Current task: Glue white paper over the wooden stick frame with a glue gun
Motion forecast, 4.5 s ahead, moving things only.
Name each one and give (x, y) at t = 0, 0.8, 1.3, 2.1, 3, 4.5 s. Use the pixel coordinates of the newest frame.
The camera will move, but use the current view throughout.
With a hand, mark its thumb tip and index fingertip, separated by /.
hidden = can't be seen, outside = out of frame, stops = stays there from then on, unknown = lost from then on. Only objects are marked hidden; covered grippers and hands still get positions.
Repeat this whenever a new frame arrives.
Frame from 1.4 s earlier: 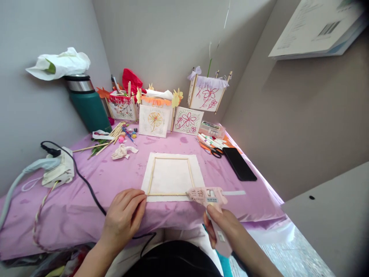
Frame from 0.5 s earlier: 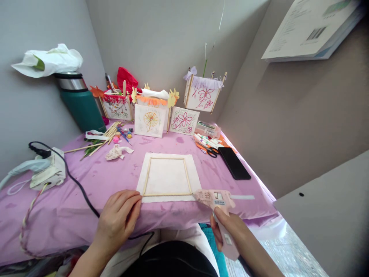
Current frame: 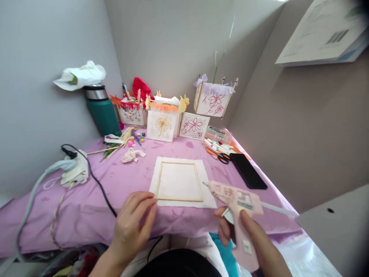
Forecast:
pink hot glue gun: (240, 205) (125, 151) (126, 154) stops
left hand: (154, 207)/(160, 204) (128, 160)/(121, 163) (172, 203)/(175, 201) (167, 202)/(169, 199) (164, 195)/(167, 198) (190, 215)/(190, 198)
right hand: (235, 208)/(214, 216) (202, 187)/(201, 190) (201, 203)/(198, 204) (198, 198)/(195, 201) (192, 195)/(192, 199) (209, 192)/(203, 193)

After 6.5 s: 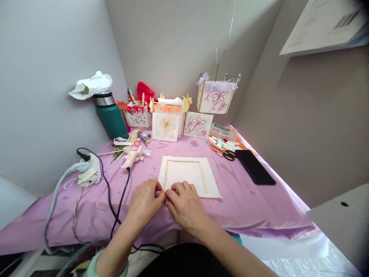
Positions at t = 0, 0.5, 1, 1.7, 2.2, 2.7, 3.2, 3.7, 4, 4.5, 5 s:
white paper with wooden stick frame: (185, 175) (185, 175) (185, 176) (185, 174) (185, 176) (184, 177) (187, 175) (186, 185) stops
left hand: (159, 190)/(159, 191) (174, 204)/(183, 194) (179, 202)/(183, 194) (183, 203)/(188, 196) (181, 206)/(183, 194) (168, 157)/(169, 157) (163, 156)/(164, 157) (157, 183)/(157, 180) (163, 174)/(167, 167) (166, 160)/(167, 161) (165, 161)/(167, 162)
right hand: (166, 201)/(167, 197) (199, 199)/(188, 190) (202, 201)/(192, 194) (189, 212)/(183, 194) (186, 213)/(182, 195) (219, 193)/(219, 190) (225, 180)/(220, 181) (217, 159)/(212, 156) (209, 175)/(203, 171) (206, 178)/(202, 176) (205, 176)/(199, 170)

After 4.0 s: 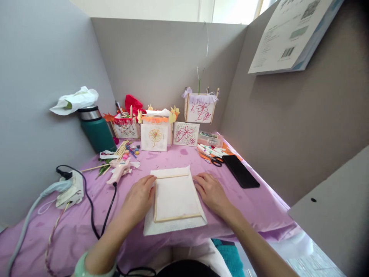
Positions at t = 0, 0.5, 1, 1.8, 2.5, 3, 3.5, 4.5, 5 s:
white paper with wooden stick frame: (175, 196) (175, 196) (174, 197) (175, 196) (175, 187) (174, 184) stops
left hand: (152, 186)/(156, 179) (155, 171)/(156, 172) (155, 172)/(156, 174) (156, 172)/(158, 173) (156, 164)/(161, 159) (153, 199)/(158, 194) (153, 209)/(159, 200) (151, 211)/(154, 211) (155, 212)/(158, 204)
right hand: (197, 183)/(192, 179) (196, 186)/(192, 185) (194, 185)/(189, 178) (192, 170)/(193, 166) (191, 160)/(191, 162) (202, 188)/(198, 190) (201, 199)/(194, 200) (199, 205)/(198, 208) (204, 199)/(198, 199)

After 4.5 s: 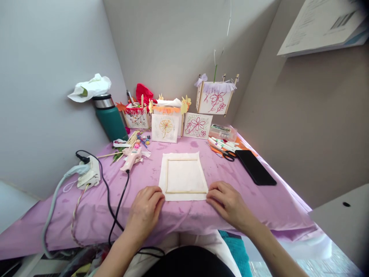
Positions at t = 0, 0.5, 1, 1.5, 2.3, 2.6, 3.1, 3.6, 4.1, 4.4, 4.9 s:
pink hot glue gun: (132, 157) (132, 157) (132, 157) (132, 155) (227, 195) (244, 199) (235, 206) (232, 205) (230, 205) (225, 204) (215, 203)
left hand: (162, 199)/(164, 200) (165, 200)/(169, 193) (161, 197)/(162, 189) (132, 165)/(127, 162) (213, 227)/(216, 203) (167, 199)/(171, 192) (162, 200)/(165, 199) stops
right hand: (210, 198)/(208, 200) (216, 192)/(209, 191) (214, 195)/(206, 192) (215, 192)/(210, 186) (209, 204)/(201, 194) (231, 213)/(222, 211) (228, 207)/(221, 223) (224, 207)/(223, 228) (222, 207)/(224, 230) (217, 207)/(220, 230) (207, 207)/(211, 230)

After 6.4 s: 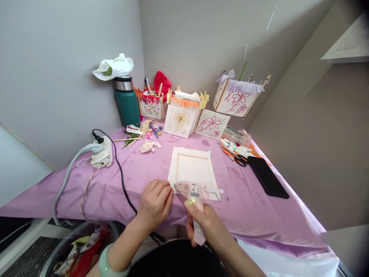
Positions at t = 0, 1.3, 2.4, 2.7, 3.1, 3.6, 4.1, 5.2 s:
pink hot glue gun: (194, 195) (228, 205) (258, 211) (226, 185) (149, 144) (146, 150) stops
left hand: (171, 192)/(175, 192) (171, 192)/(174, 192) (175, 194)/(179, 194) (217, 227)/(214, 217) (151, 161)/(145, 167) (160, 176)/(158, 173) (184, 193)/(186, 195) (182, 190)/(185, 192)
right hand: (184, 201)/(189, 231) (217, 209)/(220, 242) (245, 209)/(233, 221) (223, 187)/(200, 183) (213, 194)/(202, 194) (227, 202)/(223, 201) (223, 200)/(217, 201) (223, 196)/(222, 203)

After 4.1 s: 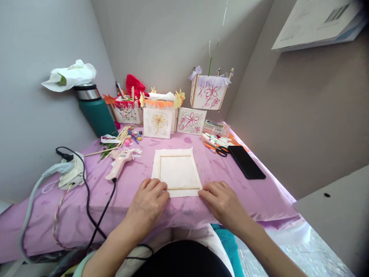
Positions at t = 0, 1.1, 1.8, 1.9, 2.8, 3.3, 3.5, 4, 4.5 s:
left hand: (167, 196)/(169, 198) (165, 194)/(168, 196) (166, 192)/(168, 196) (166, 192)/(168, 195) (165, 189)/(167, 193) (165, 189)/(167, 193) (165, 188)/(167, 193) (164, 189)/(167, 192) (163, 184)/(167, 187)
right hand: (205, 194)/(201, 197) (205, 190)/(206, 198) (205, 190)/(205, 197) (204, 189)/(204, 194) (207, 191)/(203, 191) (206, 187)/(203, 190) (206, 188)/(204, 190) (205, 186)/(203, 188) (203, 182)/(204, 186)

